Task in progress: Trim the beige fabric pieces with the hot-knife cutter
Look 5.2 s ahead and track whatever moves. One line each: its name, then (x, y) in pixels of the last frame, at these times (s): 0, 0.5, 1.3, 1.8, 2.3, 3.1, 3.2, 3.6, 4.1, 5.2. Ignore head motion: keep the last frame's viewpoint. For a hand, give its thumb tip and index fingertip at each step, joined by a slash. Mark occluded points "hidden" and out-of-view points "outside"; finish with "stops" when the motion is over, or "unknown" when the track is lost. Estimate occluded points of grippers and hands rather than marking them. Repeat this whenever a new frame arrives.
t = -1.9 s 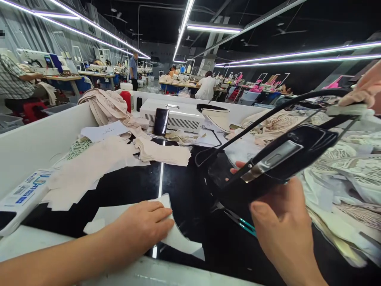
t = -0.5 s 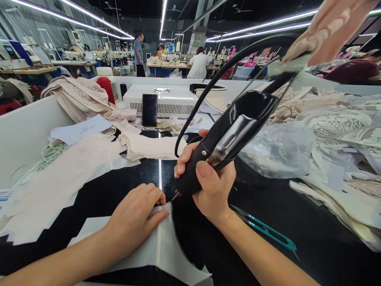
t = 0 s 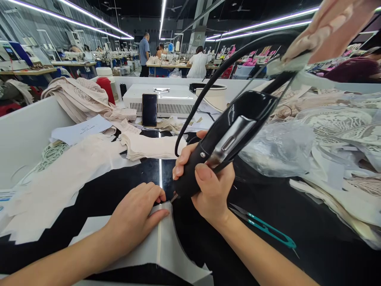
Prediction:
black hot-knife cutter: (226, 141) (224, 145) (223, 143) (234, 139) (227, 144) (214, 147) (215, 148) (251, 142) hidden hidden
beige fabric piece: (150, 242) (152, 244) (146, 245) (146, 245) (146, 246) (145, 245) (146, 247) (131, 223) (121, 223) (120, 223)
left hand: (159, 207)/(161, 206) (168, 222)/(166, 230) (164, 235)/(169, 238) (164, 236)/(171, 231) (167, 234)/(172, 224) (168, 231)/(173, 222) (168, 230)/(173, 222) (156, 209)/(158, 201) (179, 248)/(186, 239) (180, 260)/(187, 249)
right hand: (194, 161)/(199, 147) (188, 166)/(197, 149) (189, 164)/(197, 148) (195, 165)/(201, 148) (187, 162)/(198, 148) (177, 165)/(187, 156) (178, 165)/(188, 153) (180, 175)/(209, 155) (254, 238)/(257, 182) (257, 261)/(256, 198)

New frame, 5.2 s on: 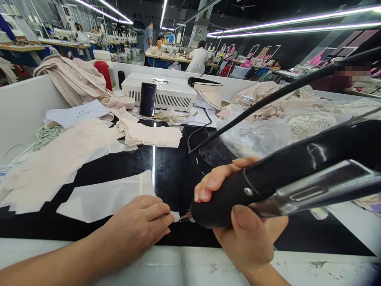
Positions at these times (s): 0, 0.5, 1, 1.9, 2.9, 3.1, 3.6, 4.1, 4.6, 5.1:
black hot-knife cutter: (289, 176) (291, 176) (291, 177) (291, 180) (270, 170) (274, 170) (277, 175) (274, 180) (285, 187) (289, 180)
beige fabric piece: (119, 199) (118, 200) (118, 202) (119, 200) (118, 209) (119, 210) (117, 207) (117, 206) (117, 206) (117, 202)
left hand: (171, 226)/(178, 219) (169, 229)/(175, 223) (172, 232)/(177, 225) (167, 227)/(172, 224) (166, 231)/(175, 236) (169, 232)/(178, 236) (166, 229)/(174, 232) (163, 228)/(165, 237) (163, 228)/(165, 240) (160, 223)/(164, 229)
right hand: (233, 200)/(237, 165) (235, 199)/(242, 164) (230, 196)/(238, 166) (239, 203)/(244, 168) (227, 183)/(236, 157) (224, 184)/(232, 158) (232, 186)/(240, 159) (235, 197)/(236, 164) (244, 200)/(247, 165) (238, 194)/(244, 166)

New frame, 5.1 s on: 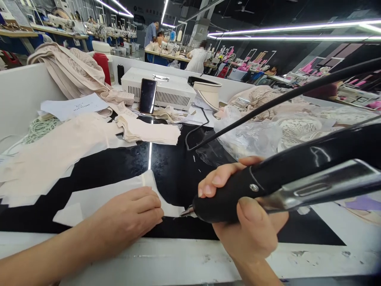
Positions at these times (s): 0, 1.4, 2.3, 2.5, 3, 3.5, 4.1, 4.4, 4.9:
black hot-knife cutter: (289, 175) (233, 141) (232, 145) (231, 147) (229, 146) (225, 145) (223, 145) (222, 153) (221, 155)
beige fabric piece: (116, 196) (134, 212) (131, 213) (132, 213) (132, 214) stops
left hand: (159, 217)/(162, 223) (156, 199)/(164, 185) (156, 201)/(162, 187) (156, 201)/(161, 188) (156, 201)/(161, 188) (151, 199)/(165, 187) (152, 200)/(164, 187) (153, 202)/(172, 183) (153, 201)/(167, 184)
right hand: (240, 188)/(246, 162) (205, 146)/(215, 144) (202, 149)/(214, 147) (203, 150)/(214, 149) (200, 150)/(213, 148) (197, 150)/(209, 149) (198, 151)/(207, 149) (193, 159)/(204, 152) (189, 165)/(202, 157)

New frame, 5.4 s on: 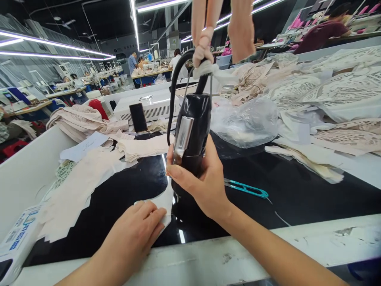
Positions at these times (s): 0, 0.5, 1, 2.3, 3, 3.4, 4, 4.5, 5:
black hot-knife cutter: (190, 145) (196, 147) (222, 151) (174, 132) (183, 134) (183, 136) (190, 138) (185, 144) (232, 143)
beige fabric piece: (155, 208) (161, 212) (158, 217) (158, 219) (159, 220) (158, 220) (159, 221) (158, 221) (153, 217)
left hand: (161, 220)/(165, 217) (148, 205)/(164, 203) (155, 197)/(165, 194) (154, 203)/(165, 197) (153, 204)/(166, 199) (152, 205)/(165, 200) (159, 209)/(170, 207) (156, 210)/(169, 209) (169, 218)/(180, 214)
right hand: (158, 167)/(180, 149) (163, 169)/(179, 156) (185, 178)/(192, 153) (152, 146)/(161, 133) (158, 149)/(168, 135) (160, 151)/(169, 137) (163, 156)/(174, 142) (161, 157)/(172, 148) (195, 165)/(203, 144)

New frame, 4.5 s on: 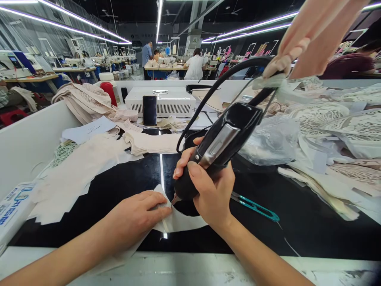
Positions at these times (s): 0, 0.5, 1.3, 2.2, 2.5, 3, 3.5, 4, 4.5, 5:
black hot-knife cutter: (218, 150) (285, 162) (265, 161) (238, 155) (223, 157) (272, 142) stops
beige fabric piece: (158, 222) (155, 217) (153, 216) (149, 217) (149, 214) (174, 216) (157, 175) (156, 139) (156, 144) (154, 141)
left hand: (158, 211)/(171, 212) (171, 221)/(182, 220) (168, 228)/(180, 225) (168, 224)/(182, 225) (167, 224)/(183, 224) (175, 205)/(173, 207) (155, 135)/(157, 133) (142, 126)/(138, 123) (143, 136)/(139, 132) (104, 143)/(101, 139)
right hand: (185, 159)/(197, 152) (233, 179)/(238, 155) (213, 174)/(225, 163) (190, 169)/(207, 158) (189, 165)/(200, 156) unknown

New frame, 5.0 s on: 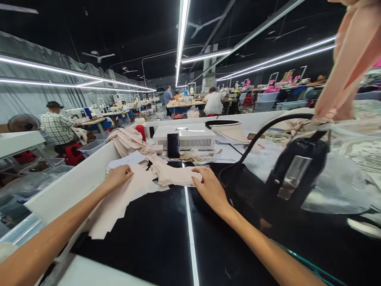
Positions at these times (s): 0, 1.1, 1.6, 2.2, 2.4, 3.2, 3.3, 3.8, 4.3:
beige fabric piece: (124, 191) (131, 194) (160, 216) (162, 224) (162, 224) (165, 214) (167, 207) (173, 221) (174, 225)
left hand: (134, 173)/(132, 170) (145, 185)/(141, 187) (163, 197)/(160, 201) (174, 201)/(167, 207) (173, 200)/(166, 207) (169, 194)/(167, 200) (172, 200)/(169, 205) (187, 250)/(188, 239) (182, 254)/(189, 248)
right hand: (194, 177)/(190, 172) (166, 198)/(166, 189) (165, 209)/(165, 213) (163, 237)/(174, 239) (162, 239)/(175, 242) (165, 224)/(180, 233) (173, 214)/(181, 226) (202, 206)/(187, 202) (202, 213)/(189, 212)

